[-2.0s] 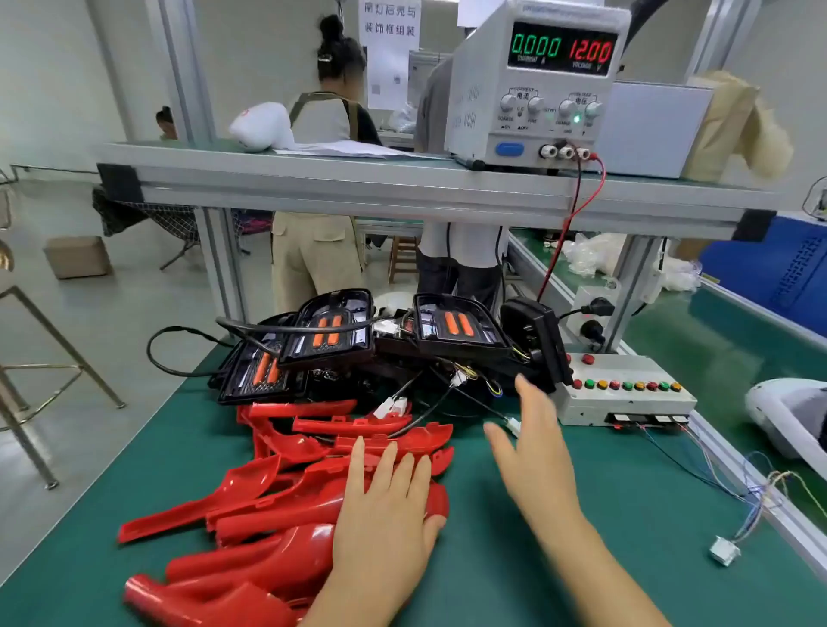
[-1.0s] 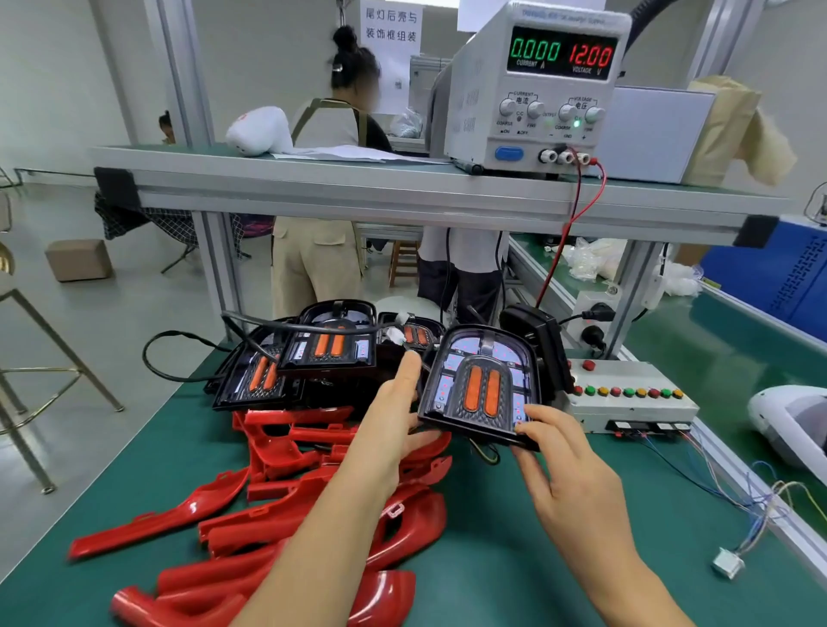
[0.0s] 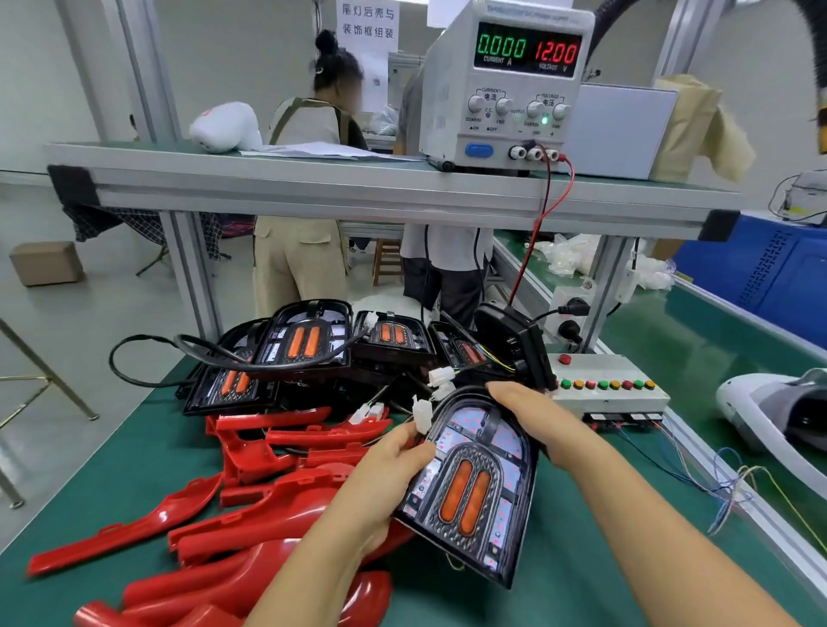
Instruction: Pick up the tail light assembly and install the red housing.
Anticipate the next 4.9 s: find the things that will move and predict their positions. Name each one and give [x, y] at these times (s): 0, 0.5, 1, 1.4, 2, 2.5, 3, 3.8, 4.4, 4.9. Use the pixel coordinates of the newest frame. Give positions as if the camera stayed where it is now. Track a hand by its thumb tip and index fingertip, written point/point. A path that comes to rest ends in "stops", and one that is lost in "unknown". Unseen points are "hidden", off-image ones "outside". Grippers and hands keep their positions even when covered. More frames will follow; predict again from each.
black tail light assembly with cable: [472, 481] [486, 578] [485, 582] [485, 586] [480, 591] [477, 601] [483, 615] [495, 606] [485, 607] [491, 611]
curved red housing piece: hidden hidden hidden hidden hidden [300, 427] [491, 518] [505, 543] [501, 543] [508, 543]
left hand: [441, 449]/[455, 434] [460, 496]/[470, 485] [447, 515]/[439, 496] [421, 506]/[443, 497] [263, 482]/[253, 473] [293, 429]/[284, 427] [488, 519]/[498, 472] [450, 602]/[493, 522] [487, 525]/[512, 513] [509, 494]/[481, 525]
right hand: [485, 387]/[478, 391] [529, 492]/[534, 524] [554, 540]/[558, 516] [538, 521]/[545, 562] [540, 538]/[529, 564] [539, 541]/[526, 570] [537, 536]/[517, 552] [547, 533]/[516, 527] [543, 542]/[514, 527] [551, 540]/[529, 521]

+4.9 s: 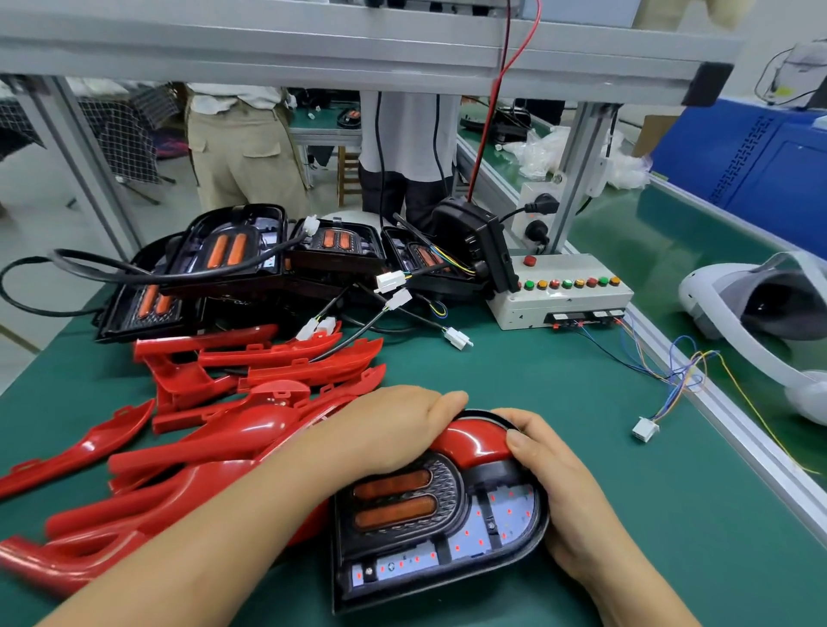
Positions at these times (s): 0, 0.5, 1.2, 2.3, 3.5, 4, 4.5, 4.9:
black tail light assembly with cable: [437, 507] [447, 505] [452, 507] [455, 490] [448, 482] [440, 492] [440, 500] [444, 476]
curved red housing piece: [459, 442] [472, 435] [470, 437] [440, 439] [443, 435] [436, 442] [434, 442] [442, 422]
curved red housing piece: [222, 440] [222, 440] [222, 440] [233, 434] [472, 502] [493, 514] [469, 538] [466, 522]
left hand: [461, 396]/[430, 428] [470, 402]/[472, 394] [467, 397]/[459, 423] [227, 432]/[209, 427] [477, 527]/[449, 507] [479, 538]/[451, 526] [417, 547]/[388, 483] [413, 534]/[393, 477]
right hand: [501, 436]/[480, 421] [492, 443]/[484, 413] [502, 445]/[490, 416] [509, 438]/[483, 433] [522, 424]/[492, 414] [512, 437]/[496, 413] [503, 461]/[499, 415] [510, 449]/[515, 401]

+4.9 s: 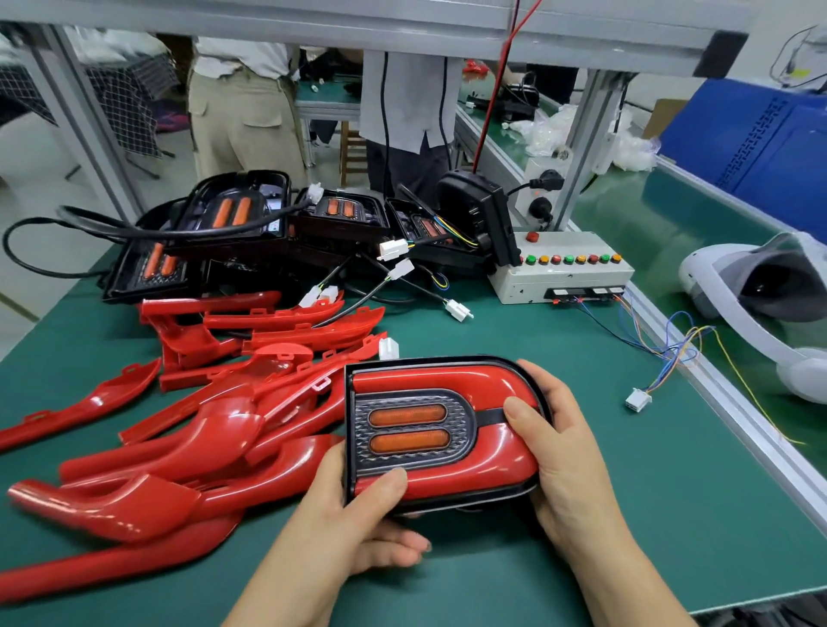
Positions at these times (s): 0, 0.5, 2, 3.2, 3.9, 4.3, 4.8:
black tail light assembly with cable: [442, 432] [439, 427] [440, 416] [488, 408] [497, 394] [511, 369] [518, 411]
curved red housing piece: [442, 381] [439, 374] [440, 360] [459, 359] [476, 335] [501, 315] [492, 360]
curved red housing piece: [463, 473] [460, 471] [477, 456] [529, 433] [545, 407] [554, 380] [563, 431]
left hand: [412, 482]/[393, 434] [400, 481]/[381, 413] [403, 463]/[379, 411] [401, 382]/[426, 399] [423, 354]/[445, 380] [422, 397]/[438, 417] [262, 239]/[295, 227]
right hand: [507, 407]/[513, 364] [500, 397]/[502, 370] [540, 386]/[489, 386] [542, 330]/[511, 358] [533, 338]/[492, 360] [551, 338]/[500, 349] [544, 323]/[518, 358]

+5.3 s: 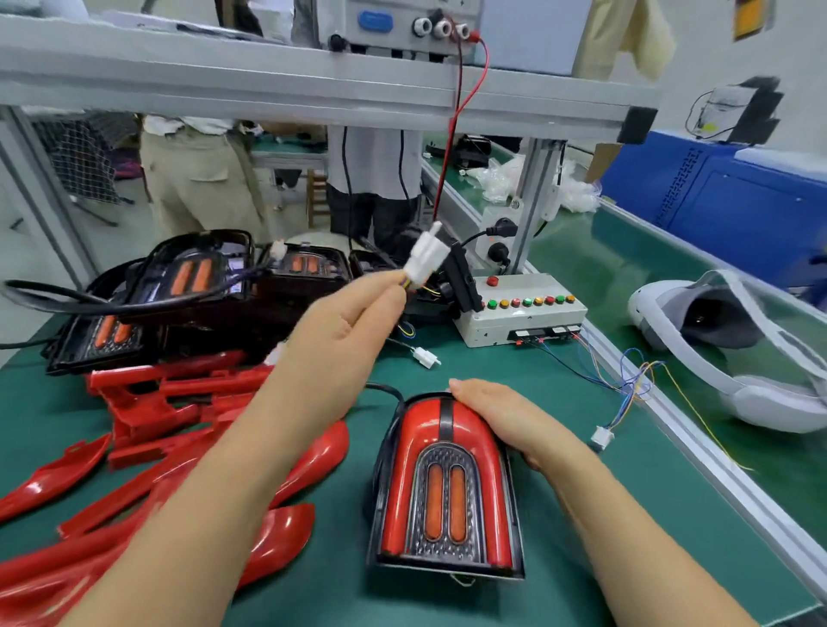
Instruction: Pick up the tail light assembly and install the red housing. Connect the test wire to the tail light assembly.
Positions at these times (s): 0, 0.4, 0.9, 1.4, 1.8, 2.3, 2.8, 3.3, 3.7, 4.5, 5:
black tail light assembly with cable: [446, 489] [454, 488] [464, 485] [458, 491] [463, 485] [464, 482] [462, 485] [458, 491] [452, 496] [461, 487] [476, 470]
curved red housing piece: [407, 468] [411, 468] [418, 474] [418, 474] [418, 474] [418, 474] [418, 474] [418, 474] [418, 474] [418, 459] [428, 460]
curved red housing piece: [491, 476] [492, 481] [499, 485] [499, 485] [499, 485] [499, 485] [499, 485] [499, 485] [499, 485] [502, 478] [515, 459]
multicolored test wire with white connector: [602, 438] [602, 438] [602, 438] [604, 436] [549, 387] [521, 370] [516, 373] [503, 392] [500, 403] [511, 399] [509, 400]
left hand: [399, 290]/[423, 276] [450, 383]/[467, 392] [503, 397]/[508, 374] [487, 374]/[495, 385] [499, 360]/[491, 374] [488, 361]/[491, 357] [488, 365]/[486, 359] [491, 386]/[483, 385] [494, 394]/[481, 395] [433, 471]/[416, 486] [444, 481]/[428, 477]
right hand: [445, 377]/[436, 405] [466, 395]/[451, 397] [506, 383]/[502, 393] [629, 432]/[593, 398] [545, 397]/[550, 386] [522, 379]/[521, 369] [521, 385]/[520, 378] [506, 398]/[504, 389] [501, 407]/[499, 396] [528, 377]/[508, 381] [526, 373]/[508, 365]

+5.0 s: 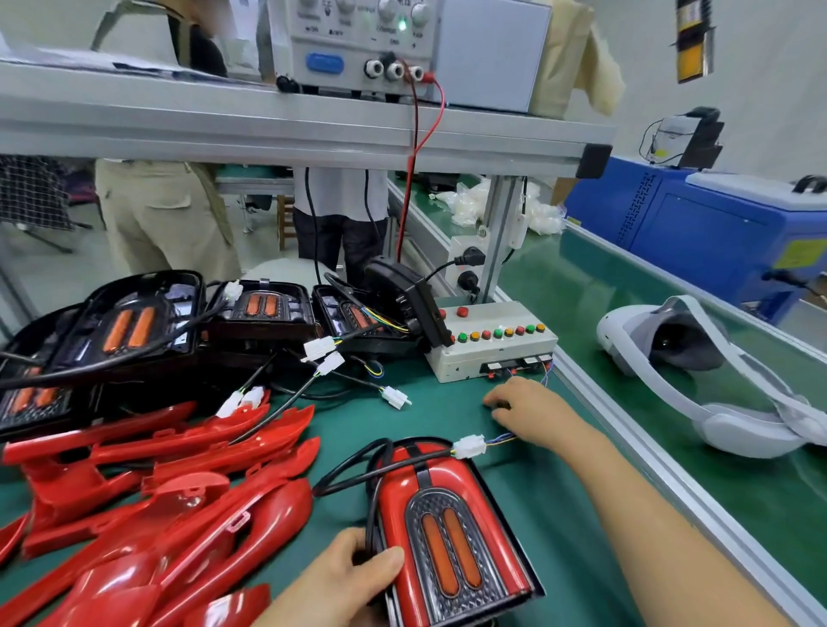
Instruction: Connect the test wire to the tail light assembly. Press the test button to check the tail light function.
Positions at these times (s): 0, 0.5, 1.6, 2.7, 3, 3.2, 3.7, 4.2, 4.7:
black tail light assembly with cable: [447, 533] [456, 549] stops
curved red housing piece: [490, 511] [500, 522] [498, 528] stops
left hand: [411, 556]/[398, 539] [414, 564]/[408, 554] [416, 559]/[408, 551] [422, 576]/[406, 552] [408, 573]/[410, 546] [412, 581]/[407, 555] [400, 566]/[404, 556] [420, 571]/[407, 557] [414, 572]/[409, 556]
right hand: [499, 409]/[481, 400] [505, 366]/[490, 354] [495, 343]/[477, 321] [485, 345]/[453, 328] [516, 338]/[495, 314] [535, 344]/[511, 319] [518, 342]/[485, 320] [508, 345]/[472, 326] [521, 340]/[489, 320]

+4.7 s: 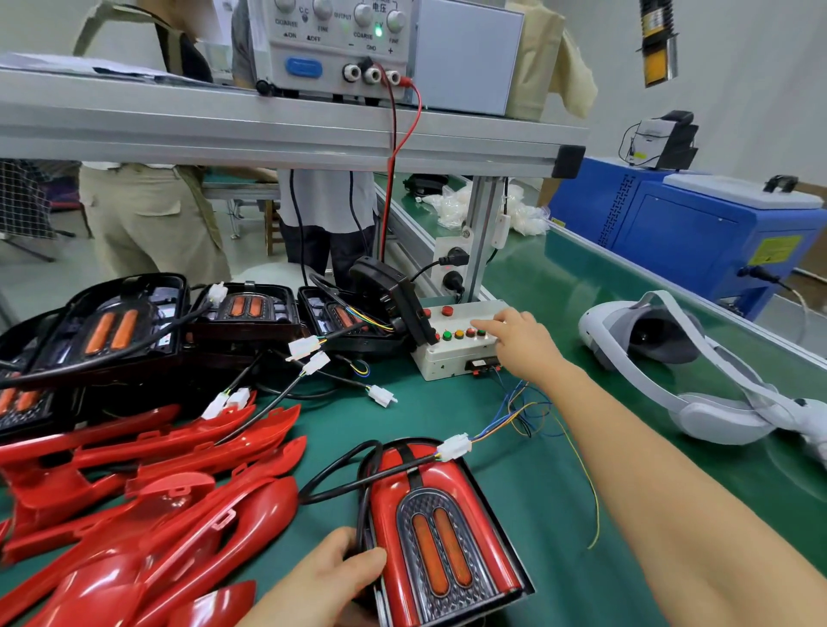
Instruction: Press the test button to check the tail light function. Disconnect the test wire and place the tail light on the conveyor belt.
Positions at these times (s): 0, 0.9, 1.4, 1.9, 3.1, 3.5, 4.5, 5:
black tail light assembly with cable: [438, 534] [440, 532] [439, 535] [439, 537] [448, 551] [449, 549] [427, 521] [410, 543]
curved red housing piece: [386, 522] [388, 521] [388, 526] [387, 528] [396, 597] [396, 601] [381, 486] [365, 524]
curved red housing piece: [479, 517] [481, 516] [482, 517] [482, 518] [479, 523] [479, 527] [460, 504] [455, 514]
multicolored test wire with white connector: [461, 445] [461, 445] [461, 445] [461, 445] [463, 439] [473, 425] [490, 459] [490, 459]
left hand: [398, 560]/[395, 547] [396, 553]/[395, 546] [387, 557]/[394, 547] [389, 551]/[394, 542] [459, 435]/[432, 438] [450, 433]/[423, 445] [443, 590]/[461, 563] [350, 549]/[310, 505]
right hand: [504, 336]/[473, 317] [543, 343]/[516, 315] [544, 346]/[516, 317] [539, 347]/[516, 314] [471, 445]/[470, 436] [485, 431]/[485, 426] [442, 581]/[448, 482] [423, 582]/[442, 486]

